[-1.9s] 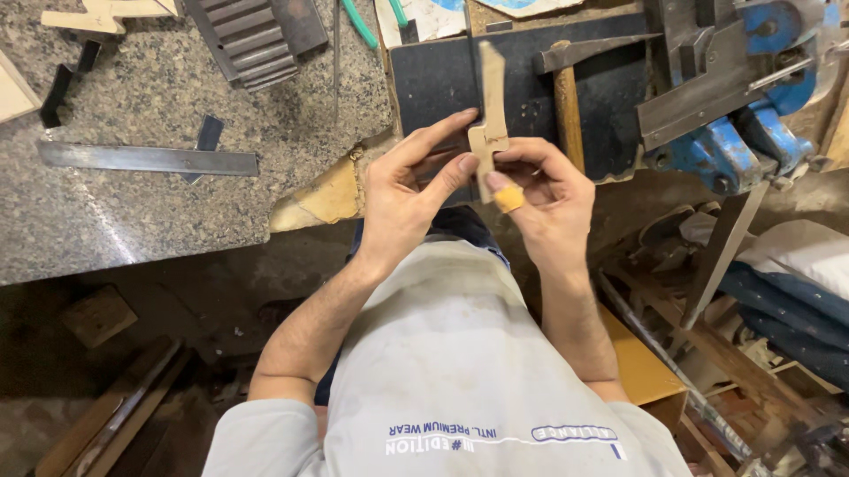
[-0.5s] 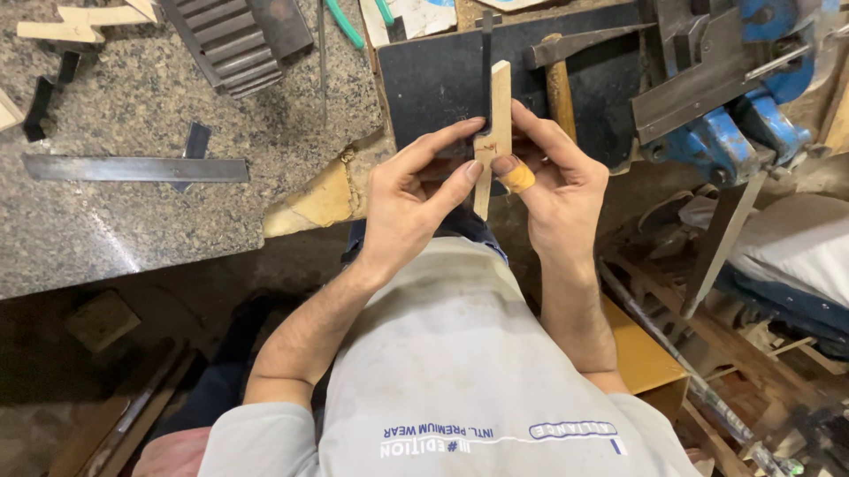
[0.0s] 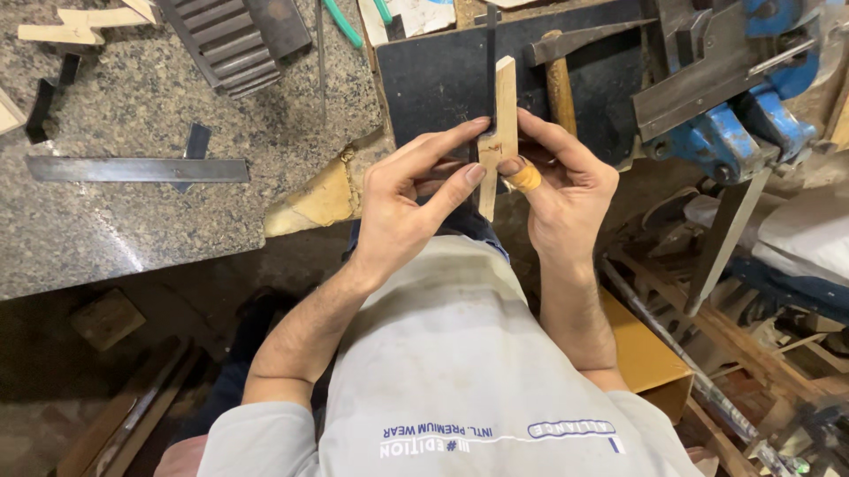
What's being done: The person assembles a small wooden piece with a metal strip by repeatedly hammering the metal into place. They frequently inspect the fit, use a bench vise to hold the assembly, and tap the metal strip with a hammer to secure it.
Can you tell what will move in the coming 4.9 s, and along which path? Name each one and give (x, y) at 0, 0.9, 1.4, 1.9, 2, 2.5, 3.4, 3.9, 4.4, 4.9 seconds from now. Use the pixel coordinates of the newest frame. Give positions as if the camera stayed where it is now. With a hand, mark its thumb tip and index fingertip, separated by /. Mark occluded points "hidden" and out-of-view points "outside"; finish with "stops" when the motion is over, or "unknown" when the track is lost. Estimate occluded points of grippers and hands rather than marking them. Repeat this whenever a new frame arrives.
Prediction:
zigzag wooden template piece: (497, 140) (488, 137) (481, 136) (517, 122) (491, 115) (487, 119) (457, 120) (475, 126) stops
bent dark metal strip: (488, 122) (474, 115) (466, 112) (445, 140) (437, 128) (438, 135) (431, 105) (464, 108) stops
left hand: (478, 174)/(479, 121) (473, 173)/(468, 118) (465, 169)/(461, 119) (444, 161)/(437, 115) (436, 154)/(426, 112) (418, 144)/(418, 120) (433, 140)/(418, 102) (454, 152)/(451, 115) (456, 156)/(456, 114) (462, 159)/(460, 113)
right hand: (503, 159)/(526, 112) (497, 155)/(515, 111) (487, 154)/(506, 102) (516, 135)/(564, 66) (501, 125)/(530, 82) (498, 122)/(515, 113) (478, 149)/(479, 140) (473, 165)/(481, 151) (480, 172)/(486, 156) (479, 172)/(486, 156)

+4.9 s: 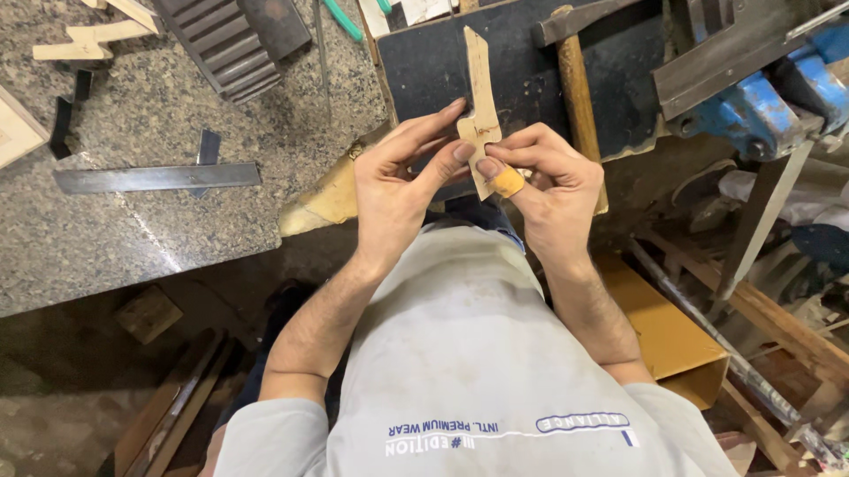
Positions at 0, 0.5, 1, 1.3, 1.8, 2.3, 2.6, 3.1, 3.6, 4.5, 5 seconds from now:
zigzag wooden template piece: (480, 122) (491, 136) (498, 145) (483, 133) (529, 47) stops
bent dark metal strip: (467, 106) (480, 117) (489, 123) (471, 114) (438, 100) (524, 114) (616, 127) (743, 187) (766, 176) (732, 175) (723, 184)
wooden-handled hammer: (576, 86) (576, 86) (576, 86) (576, 86) (576, 86) (760, 64) (800, 195) outside outside (760, 268) (840, 262)
left hand: (464, 154)/(459, 106) (472, 165)/(470, 118) (479, 179)/(479, 127) (468, 166)/(449, 108) (430, 133)/(427, 118) (510, 149)/(516, 136) (599, 154)/(602, 145) (730, 198)/(724, 191) (793, 159)/(765, 178) (717, 184)/(715, 176) (709, 184)/(706, 174)
right hand: (483, 166)/(490, 149) (490, 180)/(499, 162) (494, 190)/(505, 171) (489, 175)/(496, 160) (539, 111)/(566, 90) (595, 140)/(613, 115) (632, 221)/(632, 216) (739, 212)/(790, 215) (742, 213)/(780, 220) (654, 262)/(668, 258) (697, 254)/(744, 263)

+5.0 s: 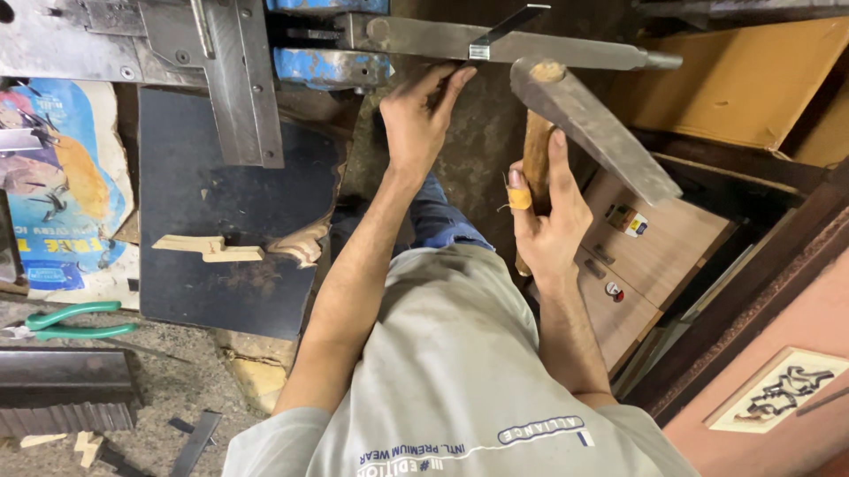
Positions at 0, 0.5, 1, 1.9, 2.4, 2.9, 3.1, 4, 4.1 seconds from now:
zigzag wooden template piece: (210, 248) (210, 248) (210, 248) (210, 248) (210, 248) (210, 248) (210, 248) (251, 245) (264, 230)
bent dark metal strip: (482, 49) (489, 38) (488, 35) (478, 10) (463, 8) (193, 296) (211, 332) (218, 361) (215, 357)
wooden-handled hammer: (541, 133) (553, 122) (529, 102) (512, 81) (556, 118) (304, 260) (265, 227) (272, 202) (272, 202)
left hand: (464, 75)/(455, 67) (469, 68)/(460, 61) (476, 61)/(465, 53) (464, 47)/(455, 45) (442, 56)/(433, 35) (227, 300)/(205, 295) (241, 334)/(221, 332) (233, 374)/(214, 353) (233, 373)/(214, 350)
right hand: (511, 171)/(558, 133) (509, 154)/(551, 112) (514, 148)/(560, 99) (496, 136)/(536, 84) (522, 169)/(574, 92) (334, 281)/(297, 231) (290, 245)/(250, 216) (256, 275)/(224, 262) (272, 264)/(249, 246)

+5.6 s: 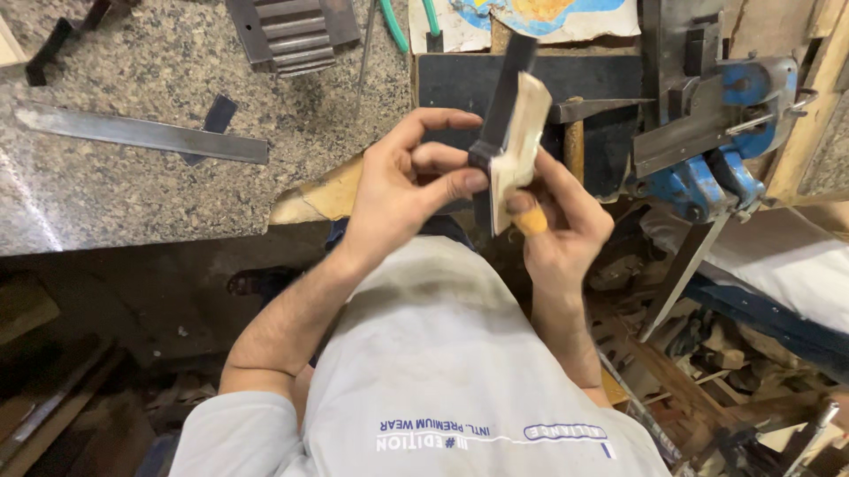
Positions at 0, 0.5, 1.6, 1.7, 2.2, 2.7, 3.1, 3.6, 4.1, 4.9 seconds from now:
zigzag wooden template piece: (515, 156) (492, 129) (492, 129) (492, 129) (492, 129) (492, 129) (492, 129) (508, 123) (523, 128) (563, 196)
bent dark metal strip: (488, 143) (618, 83) hidden hidden hidden hidden (721, 91) (498, 79) (481, 136) (537, 197)
steel lever handle of blue bender vise: (682, 276) (682, 276) (636, 290) (632, 286) (644, 287) (643, 273) (704, 278) stops
left hand: (475, 178)/(468, 132) (584, 104)/(601, 87) outside unknown
right hand: (512, 191)/(536, 148) (646, 230)/(684, 222) (645, 329)/(657, 323) (642, 328)/(654, 320) (649, 328)/(660, 323) (647, 323)/(659, 319) (675, 215)/(717, 189) (521, 158)/(551, 122) (508, 191)/(541, 137) (528, 242)/(594, 205)

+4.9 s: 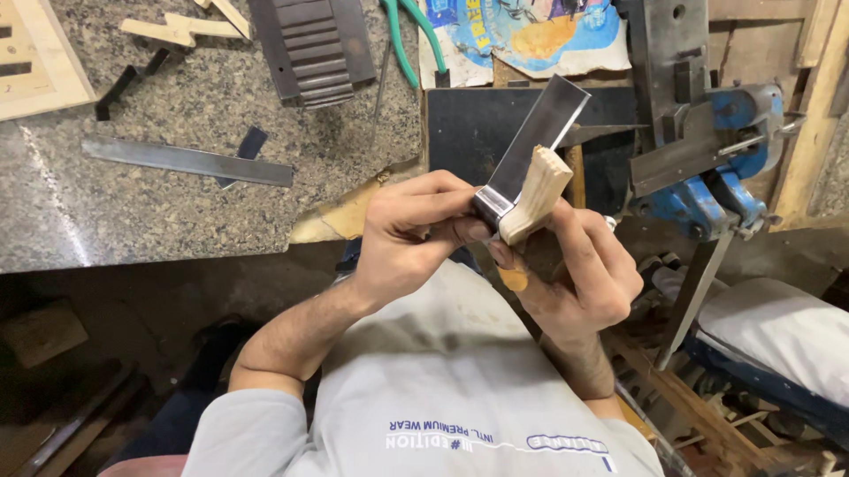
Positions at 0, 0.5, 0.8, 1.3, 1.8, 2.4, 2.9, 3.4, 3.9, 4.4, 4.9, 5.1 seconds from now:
zigzag wooden template piece: (533, 199) (535, 198) (535, 188) (485, 146) (495, 135) stops
bent dark metal strip: (501, 192) (504, 196) (508, 186) (385, 135) (315, 91) (323, 100) (320, 98) (327, 96) (329, 94) (321, 97) stops
wooden-handled hammer: (577, 162) (577, 162) (577, 162) (577, 162) (510, 171) (247, 94) (269, 108) (303, 151) (316, 176) (313, 150) (363, 198) (355, 180)
left hand: (475, 229)/(488, 201) (486, 234)/(496, 206) (492, 227)/(501, 204) (396, 160)/(392, 147) (327, 113)/(321, 120) (324, 118)/(316, 121) (323, 118)/(315, 120) (327, 117)/(312, 127) stops
right hand: (496, 235)/(549, 196) (496, 241)/(559, 195) (499, 225)/(559, 184) (475, 169)/(495, 141) (553, 219)/(575, 209) (370, 241)/(387, 202) (360, 239)/(370, 201) (358, 250)/(369, 225) (342, 267)/(371, 223) (350, 252)/(362, 222) (363, 250)/(387, 233) (356, 251)/(376, 226)

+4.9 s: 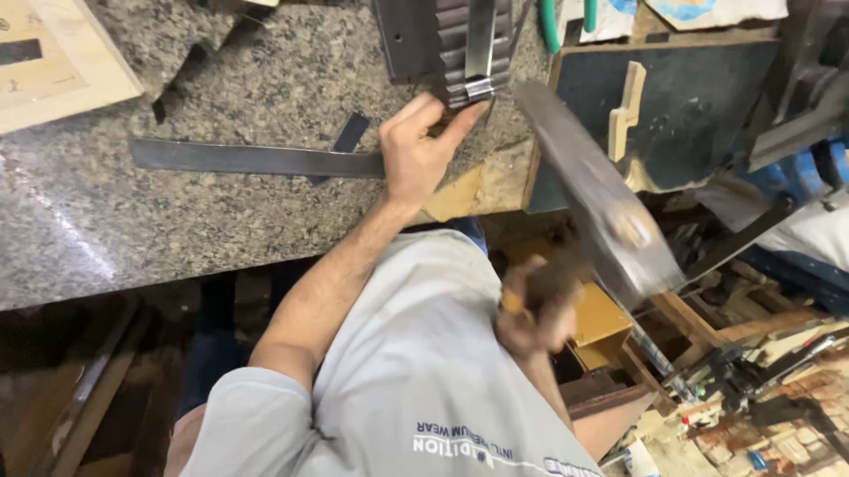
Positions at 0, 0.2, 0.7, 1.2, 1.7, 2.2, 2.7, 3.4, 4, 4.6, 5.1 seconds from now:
zigzag wooden template piece: (625, 113) (625, 113) (625, 113) (625, 113) (625, 113) (638, 131) (645, 147) (629, 119) (583, 92) (719, 253) (748, 276)
bent dark metal strip: (479, 82) (473, 83) (469, 74) (481, 70) (531, 109) (623, 129) (641, 141) (637, 146) (544, 135) (643, 204) (676, 237)
wooden-handled hammer: (584, 252) (570, 229) (530, 199) (620, 215) (724, 112) (743, 132) stops
left hand: (476, 113)/(454, 117) (475, 111)/(454, 117) (473, 110)/(442, 123) (475, 113)/(459, 112) (532, 165)/(512, 101) (604, 176)/(605, 126) (628, 182)/(631, 136) (609, 177)/(613, 136) (544, 170)/(532, 123) (618, 234)/(625, 203) (641, 257)/(664, 238)
right hand: (518, 268)/(571, 267) (513, 271)/(569, 265) (501, 260)/(548, 251) (572, 251)/(619, 242) (660, 162)/(702, 144) (671, 168)/(687, 147) (670, 223)/(683, 184) (676, 209)/(672, 198) (594, 84)/(605, 51) (697, 245)/(711, 198) (716, 260)/(729, 234)

